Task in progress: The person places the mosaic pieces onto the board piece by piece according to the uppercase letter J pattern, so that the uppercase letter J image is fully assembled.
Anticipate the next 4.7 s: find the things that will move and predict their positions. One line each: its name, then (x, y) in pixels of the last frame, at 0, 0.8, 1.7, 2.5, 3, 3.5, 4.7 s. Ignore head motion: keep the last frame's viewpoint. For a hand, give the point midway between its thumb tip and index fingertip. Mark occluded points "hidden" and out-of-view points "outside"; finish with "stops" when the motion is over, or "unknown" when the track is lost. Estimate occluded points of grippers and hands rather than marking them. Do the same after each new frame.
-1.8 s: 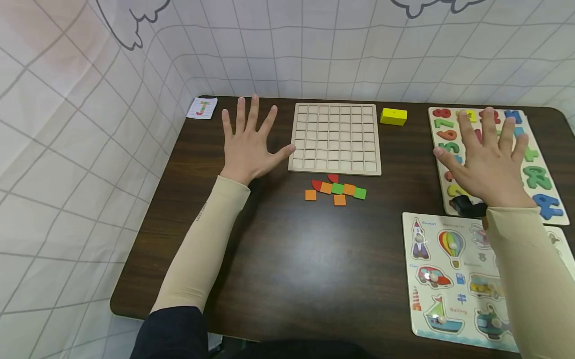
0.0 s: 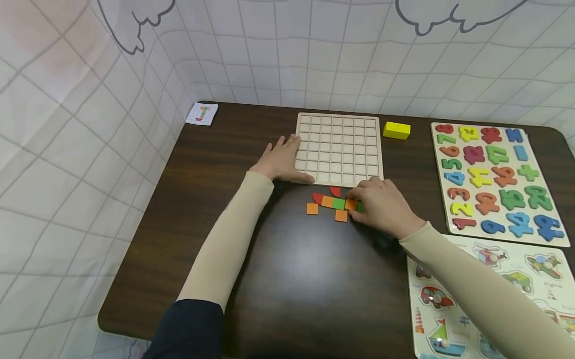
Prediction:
orange square tile: (350, 204) (343, 155) (325, 129) stops
orange square tile: (327, 201) (327, 201) (327, 201) (327, 201) (327, 200) (327, 200) (349, 134)
right hand: (346, 206) (341, 157) (324, 130) (328, 145) (323, 196) (324, 199) (345, 135)

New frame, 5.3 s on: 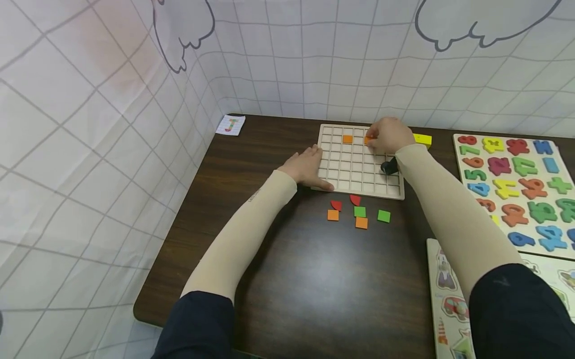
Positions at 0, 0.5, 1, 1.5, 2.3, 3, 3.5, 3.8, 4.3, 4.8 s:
green square tile: (384, 215) (384, 215) (385, 213) (380, 205) (361, 144) stops
right hand: (362, 141) (368, 160) (376, 213) (375, 204) (356, 145) (352, 143) (354, 142) (359, 152) (365, 185) (355, 208)

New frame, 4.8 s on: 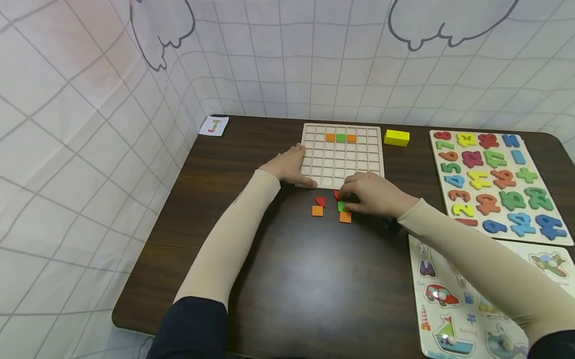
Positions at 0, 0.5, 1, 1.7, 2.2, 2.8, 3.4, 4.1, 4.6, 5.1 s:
orange square tile: (345, 216) (344, 219) (345, 222) (346, 226) (342, 228) (342, 162) (339, 146) stops
right hand: (339, 203) (338, 219) (338, 225) (342, 226) (338, 226) (338, 163) (336, 148) (334, 162) (334, 201) (338, 210)

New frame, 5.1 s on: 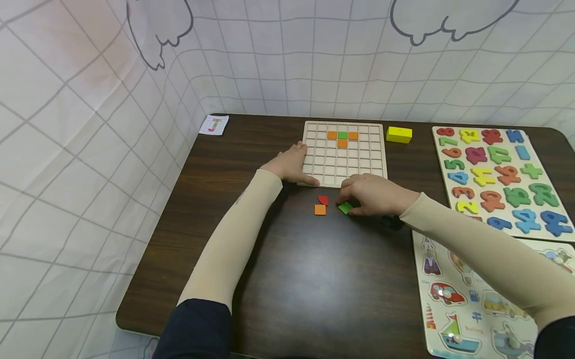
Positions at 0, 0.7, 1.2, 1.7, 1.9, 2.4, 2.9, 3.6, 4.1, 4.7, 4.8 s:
green square tile: (345, 207) (345, 196) (345, 167) (341, 154) stops
orange square tile: (320, 209) (320, 209) (320, 209) (320, 209) (320, 209) (320, 209) (320, 209) (321, 215) (322, 208) (342, 163) (342, 162)
right hand: (341, 209) (341, 196) (342, 167) (337, 155) (337, 154) (337, 155) (322, 186) (318, 216) (320, 206) (340, 162) (341, 162)

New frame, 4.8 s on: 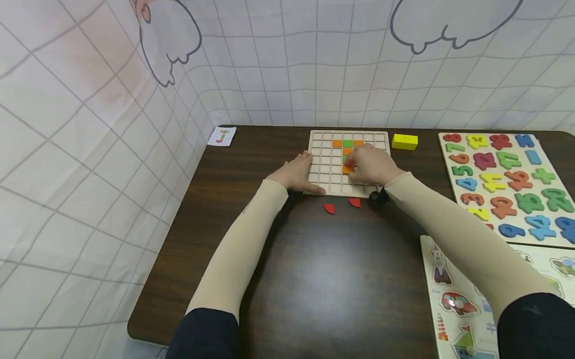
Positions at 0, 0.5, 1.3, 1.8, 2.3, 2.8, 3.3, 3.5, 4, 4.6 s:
red quarter-circle tile: (355, 202) (355, 202) (355, 202) (354, 200) (356, 206) (353, 207) (350, 178) stops
right hand: (346, 169) (346, 168) (345, 186) (351, 201) (350, 208) (350, 206) (345, 181) (343, 179) stops

